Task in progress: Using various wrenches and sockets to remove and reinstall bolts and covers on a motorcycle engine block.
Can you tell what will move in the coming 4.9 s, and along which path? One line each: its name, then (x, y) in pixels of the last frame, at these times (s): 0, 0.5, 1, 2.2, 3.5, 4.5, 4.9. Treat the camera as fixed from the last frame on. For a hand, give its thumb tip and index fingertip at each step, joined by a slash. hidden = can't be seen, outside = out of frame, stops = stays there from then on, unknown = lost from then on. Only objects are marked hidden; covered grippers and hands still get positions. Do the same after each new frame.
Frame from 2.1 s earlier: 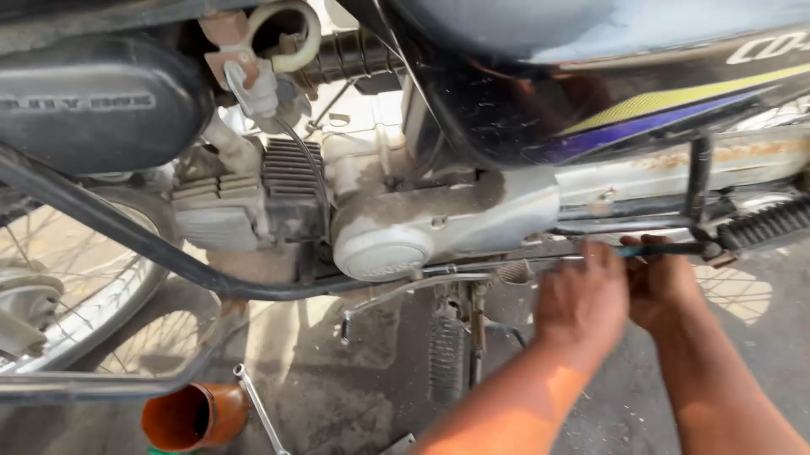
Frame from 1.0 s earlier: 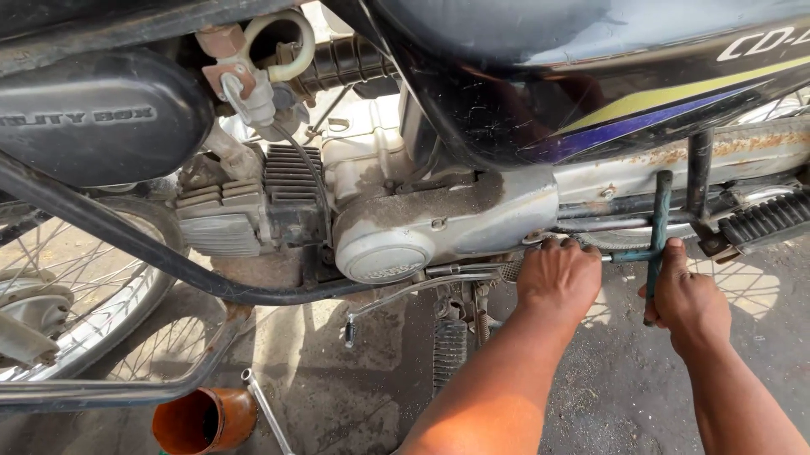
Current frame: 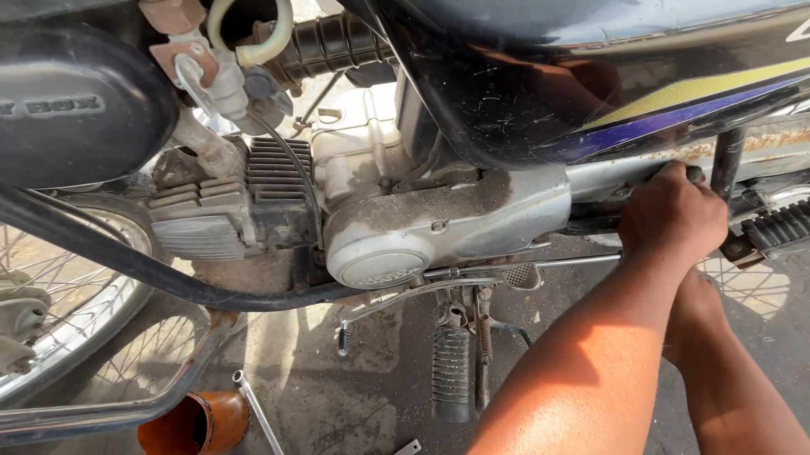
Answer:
T-handle socket wrench with teal grip: (607, 258) (623, 270) (609, 260) (624, 269) (621, 270) (603, 263) (627, 273)
left hand: (704, 189)/(682, 176) (773, 271)/(742, 281) (733, 269)/(734, 253) (585, 280)/(577, 297) (586, 272)/(586, 282) (729, 209)/(709, 202) (768, 332)/(774, 302)

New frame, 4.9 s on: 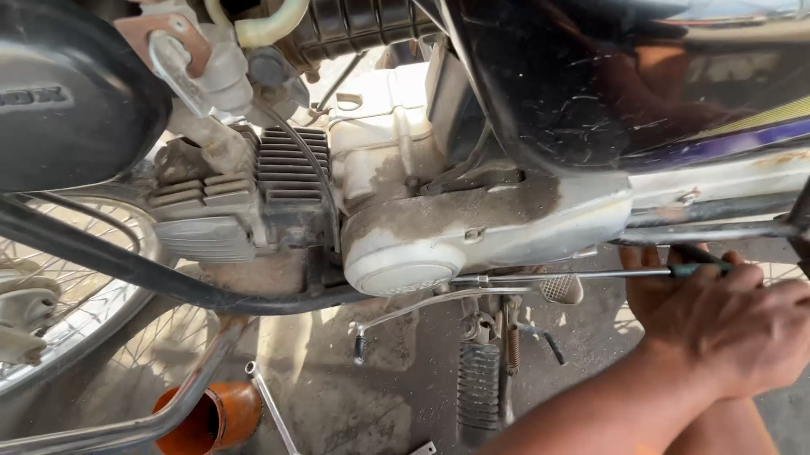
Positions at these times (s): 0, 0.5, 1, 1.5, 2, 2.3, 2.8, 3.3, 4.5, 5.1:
T-handle socket wrench with teal grip: (656, 272) (647, 273) (644, 270) (642, 267) (642, 265) (640, 258) (633, 258) (631, 272) (653, 274) (652, 274)
left hand: outside (618, 280)/(612, 257) (600, 280)/(588, 295) (600, 275)/(600, 283) (596, 279)/(590, 293) (595, 275)/(592, 286) (792, 219)/(759, 214) (776, 325)/(758, 312) (621, 287)/(614, 290) (620, 294)/(617, 290)
right hand: (722, 256)/(686, 244) (699, 255)/(674, 242) (722, 254)/(668, 287) (718, 252)/(671, 285) (714, 247)/(671, 284) (714, 251)/(666, 273) (717, 247)/(669, 233) (701, 260)/(674, 241) (726, 254)/(681, 260) (746, 246)/(691, 254)

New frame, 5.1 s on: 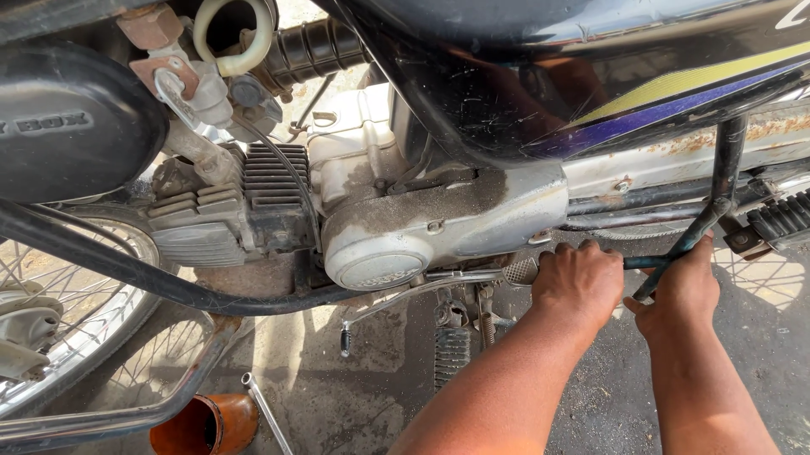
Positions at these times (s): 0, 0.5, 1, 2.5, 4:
T-handle socket wrench with teal grip: (632, 263) (658, 255) (606, 253) (624, 271) (619, 269)
left hand: (601, 283)/(599, 280) (634, 258)/(621, 256) (740, 172)/(696, 182) (585, 283)/(578, 300) (727, 335)/(756, 295)
right hand: (716, 231)/(669, 243) (709, 221)/(666, 240) (737, 224)/(691, 219) (710, 250)/(664, 272) (686, 258)/(655, 233)

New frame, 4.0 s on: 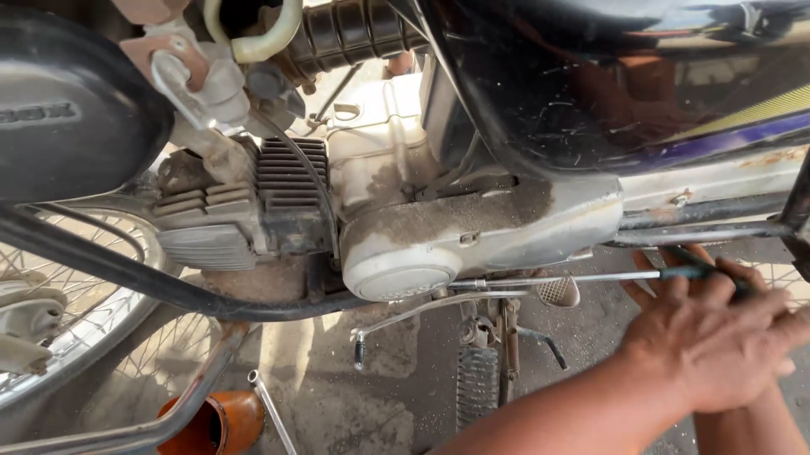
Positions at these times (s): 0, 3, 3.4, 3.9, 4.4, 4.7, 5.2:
T-handle socket wrench with teal grip: (651, 274) (673, 306) (643, 297) (645, 292) (658, 297) (643, 298) (654, 293)
left hand: (773, 352)/(808, 309) (587, 306)/(585, 289) (572, 306)/(569, 297) (611, 308)/(585, 295) (604, 307)/(586, 308) (594, 300)/(575, 297) (608, 307)/(581, 300)
right hand: (728, 266)/(692, 237) (722, 321)/(696, 315) (668, 319)/(664, 313) unknown

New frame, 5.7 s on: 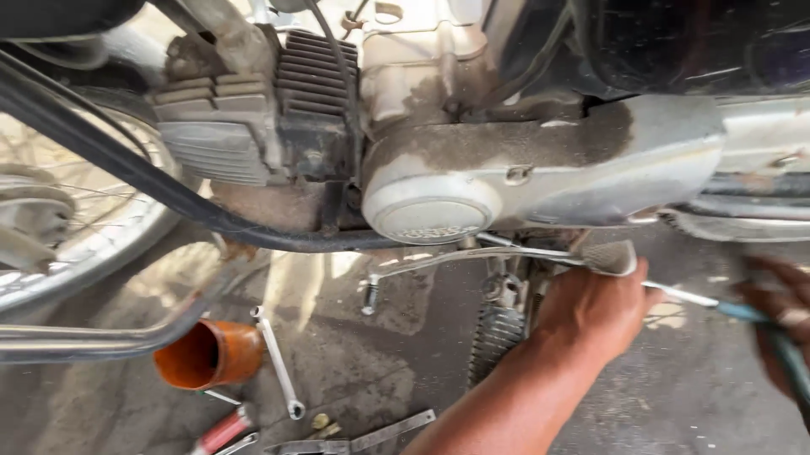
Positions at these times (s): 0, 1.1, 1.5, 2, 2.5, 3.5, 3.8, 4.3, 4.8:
T-handle socket wrench with teal grip: (706, 301) (704, 300) (705, 298) (711, 292) (696, 290) (690, 267) (699, 267) (686, 255) (712, 272)
left hand: (666, 292)/(630, 284) (658, 287)/(621, 248) (665, 296)/(628, 263) (666, 277)/(624, 229) (644, 281)/(619, 261) (641, 262)/(611, 243) (639, 258)/(610, 242) (634, 255)/(612, 245) (643, 263)/(627, 252)
right hand: (770, 294)/(763, 277) (735, 333)/(728, 312) (743, 347)/(718, 332) (781, 313)/(739, 332) (746, 297)/(712, 291) (727, 295)/(716, 280) (769, 274)/(760, 258) (708, 290)/(701, 282) (788, 298)/(721, 303)

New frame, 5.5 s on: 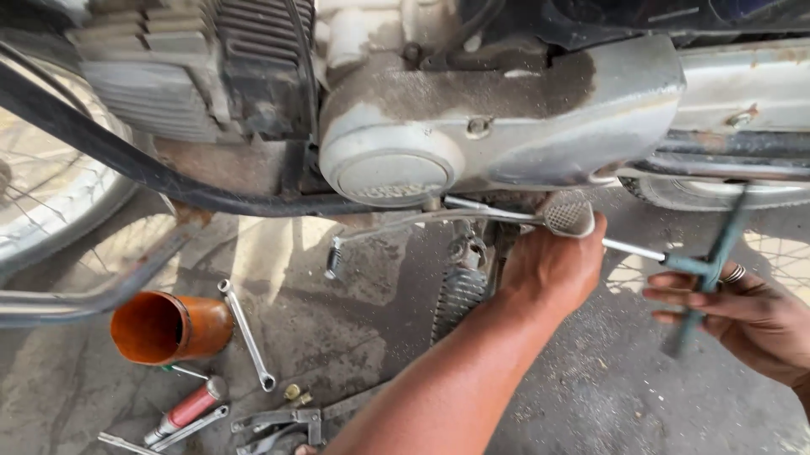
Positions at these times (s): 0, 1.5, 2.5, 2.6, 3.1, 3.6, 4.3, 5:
T-handle socket wrench with teal grip: (656, 255) (672, 245) (665, 255) (679, 250) (660, 255) (638, 249) (644, 387) (647, 396)
left hand: (589, 239)/(587, 236) (591, 233)/(592, 227) (588, 232)/(585, 235) (585, 234)/(585, 235) (589, 240)/(590, 229) (485, 290)/(469, 271) (483, 332)/(482, 329) (273, 303)/(290, 305)
right hand: (697, 289)/(671, 273) (724, 251)/(685, 254) (693, 274)/(692, 268) (707, 267)/(705, 256) (702, 281)/(678, 268) (687, 273)/(678, 257) (695, 429)/(681, 425) (707, 376)/(693, 357)

